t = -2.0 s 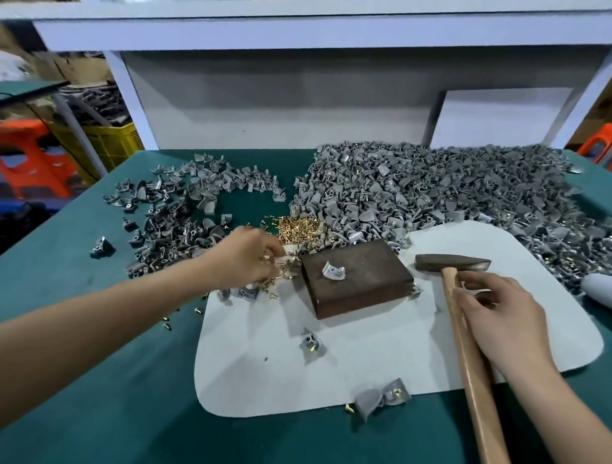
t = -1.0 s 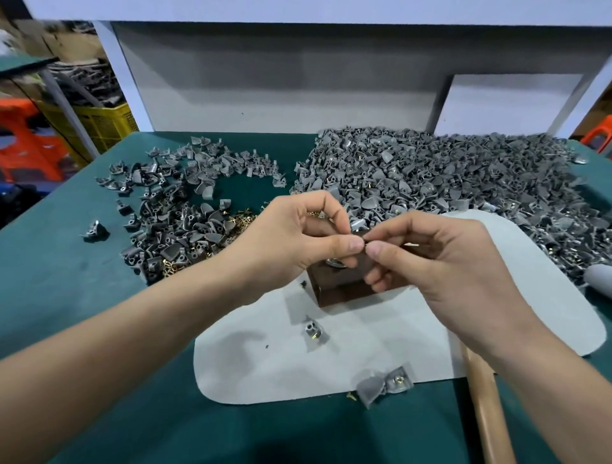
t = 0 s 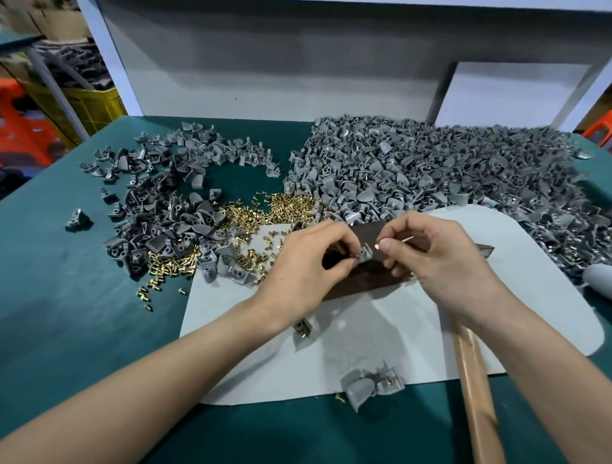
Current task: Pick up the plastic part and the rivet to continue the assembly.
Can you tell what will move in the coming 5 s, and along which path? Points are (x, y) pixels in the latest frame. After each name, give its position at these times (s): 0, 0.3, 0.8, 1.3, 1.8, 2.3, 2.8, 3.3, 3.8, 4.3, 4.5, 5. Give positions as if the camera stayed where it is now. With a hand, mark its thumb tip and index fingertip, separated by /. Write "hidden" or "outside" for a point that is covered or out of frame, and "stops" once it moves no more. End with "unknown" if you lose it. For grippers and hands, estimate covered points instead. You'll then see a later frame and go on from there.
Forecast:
grey plastic part: (364, 254) (364, 260) (367, 260) stops
brass rivet: (377, 247) (368, 255) (372, 256) stops
left hand: (355, 262)/(357, 252) (354, 256)/(359, 248) (368, 246)/(370, 250) (370, 243)/(370, 252) (371, 245)/(371, 254) (372, 246)/(372, 255) (373, 248)/(373, 256) (371, 247)/(374, 258) (373, 247)/(375, 258) (370, 247)/(372, 258) stops
right hand: (375, 244)/(376, 245) (365, 251)/(368, 254) (371, 254)/(372, 257) (372, 257)/(374, 260) (373, 256)/(378, 262) (373, 256)/(377, 261) (374, 257)/(376, 262) (373, 257)/(374, 263) (373, 258)/(375, 261) (380, 258)/(373, 257) (375, 261)/(374, 259) (372, 257)/(374, 261)

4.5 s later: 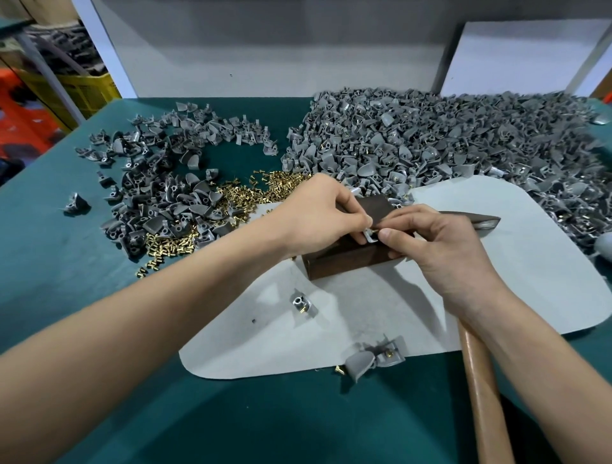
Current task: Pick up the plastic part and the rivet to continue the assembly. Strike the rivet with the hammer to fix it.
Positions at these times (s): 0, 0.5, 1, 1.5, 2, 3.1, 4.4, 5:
wooden-handled hammer: (471, 341) (471, 341) (471, 341) (471, 341) (471, 341) (471, 341) (471, 341) (521, 323)
left hand: (370, 221)/(371, 230) (368, 223)/(369, 230) (368, 223)/(369, 228) (368, 223)/(368, 229) (369, 222)/(370, 229) (369, 222)/(370, 230) (362, 229)/(362, 226) (354, 229)/(356, 226)
right hand: (375, 234)/(373, 232) (372, 230)/(373, 233) (371, 230)/(372, 232) (372, 233)/(374, 233) (373, 232)/(372, 227) (373, 232)/(371, 220) (398, 214)/(389, 212) (464, 246)/(456, 248)

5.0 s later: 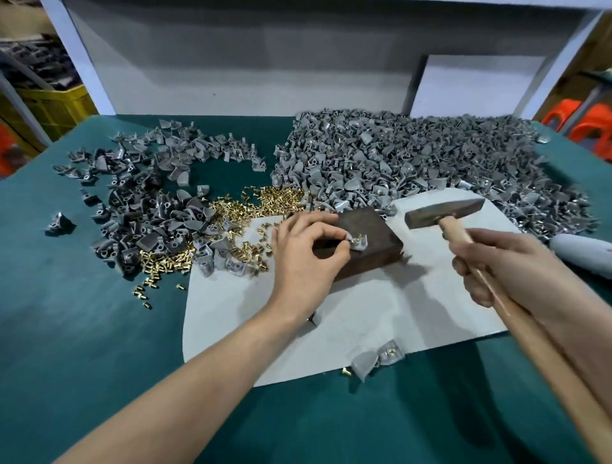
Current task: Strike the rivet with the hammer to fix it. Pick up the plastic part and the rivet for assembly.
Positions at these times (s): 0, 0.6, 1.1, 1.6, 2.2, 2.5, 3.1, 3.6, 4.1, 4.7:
wooden-handled hammer: (507, 308) (482, 299) (484, 302) (502, 324) (459, 285) (418, 300) stops
right hand: (448, 249)/(441, 251) (397, 224)/(387, 210) (397, 219)/(386, 215) (407, 220)/(402, 199) (410, 225)/(410, 217) (386, 212)/(382, 196) (351, 240)/(354, 239) (353, 238)/(352, 240) (347, 249)/(351, 244) (334, 252)/(339, 244)

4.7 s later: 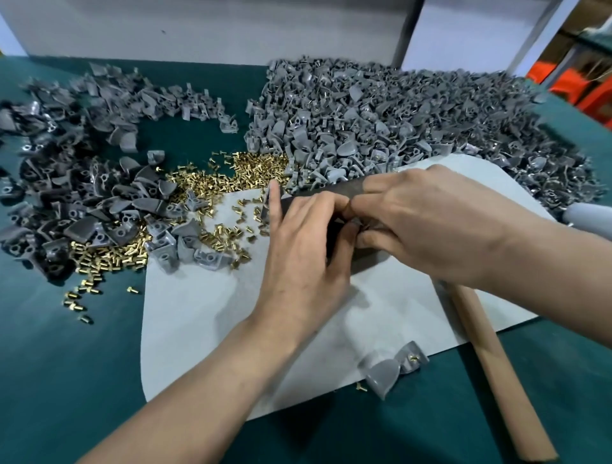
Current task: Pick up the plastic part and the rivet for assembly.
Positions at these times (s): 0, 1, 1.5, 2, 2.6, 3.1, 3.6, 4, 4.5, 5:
brass rivet: hidden hidden hidden (360, 214) (365, 212) (359, 223) (360, 229) (365, 225) stops
left hand: (348, 222)/(350, 219) (353, 211)/(364, 208) (361, 211)/(360, 215) (355, 210)/(361, 209) (347, 206)/(362, 190) (352, 216)/(364, 167) (351, 220)/(369, 193) (366, 225)/(368, 176) (368, 224)/(364, 182) (371, 226)/(365, 187)
right hand: (340, 239)/(346, 228) (363, 234)/(374, 229) (363, 225)/(366, 227) (357, 218)/(363, 214) (364, 211)/(367, 217) (361, 231)/(365, 235) (357, 230)/(365, 236) (360, 225)/(366, 231) (369, 222)/(365, 220) (372, 220)/(365, 220)

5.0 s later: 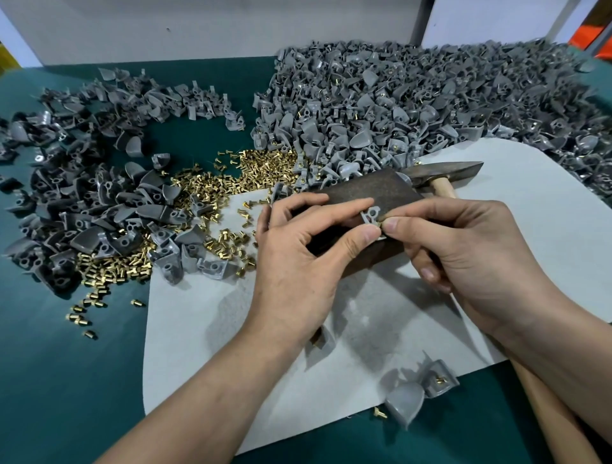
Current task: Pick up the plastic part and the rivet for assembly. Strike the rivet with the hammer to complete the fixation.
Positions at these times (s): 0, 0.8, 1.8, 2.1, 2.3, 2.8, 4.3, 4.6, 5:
wooden-handled hammer: (528, 381) (528, 381) (528, 381) (528, 381) (528, 381) (528, 381) (498, 199) (433, 225) (445, 223)
grey plastic part: (372, 219) (372, 217) (372, 219) (372, 219) (371, 219) (372, 219) (365, 218) (352, 223) (354, 222)
brass rivet: (379, 225) (380, 226) (381, 225) (379, 226) (378, 225) (379, 227) (364, 213) stops
left hand: (386, 231)/(378, 186) (383, 228)/(377, 191) (384, 233)/(376, 189) (386, 235)/(376, 190) (388, 235)/(377, 192) (385, 237)/(375, 195) (353, 223)/(355, 218) (346, 223)/(354, 220) (348, 223)/(355, 219)
right hand: (387, 223)/(380, 222) (387, 224)/(377, 221) (377, 224)/(386, 233) (377, 226)/(382, 231) (367, 231)/(378, 228) (383, 230)/(376, 229) (477, 195)/(452, 212) (449, 201)/(397, 167) (445, 213)/(393, 178)

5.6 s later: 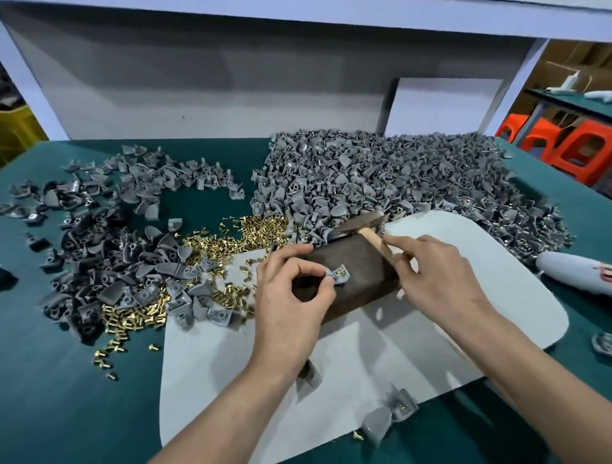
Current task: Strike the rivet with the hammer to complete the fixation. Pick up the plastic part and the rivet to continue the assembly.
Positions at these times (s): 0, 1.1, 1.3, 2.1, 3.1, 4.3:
wooden-handled hammer: (384, 250) (363, 227) stops
grey plastic part: (338, 276) (334, 273) (333, 276) (336, 277) (348, 287) (347, 281)
brass rivet: (340, 272) (338, 273) (337, 274) (337, 269) (351, 281) (352, 281)
left hand: (330, 277)/(332, 275) (333, 278)/(333, 271) (335, 278)/(334, 273) (337, 271)/(341, 262) (369, 293)/(356, 259) (361, 292)/(355, 264)
right hand: (391, 250)/(377, 235) (341, 274)/(335, 270) (340, 274)/(336, 273) (339, 273)/(338, 270) (349, 281)/(349, 283) (352, 281)/(352, 286)

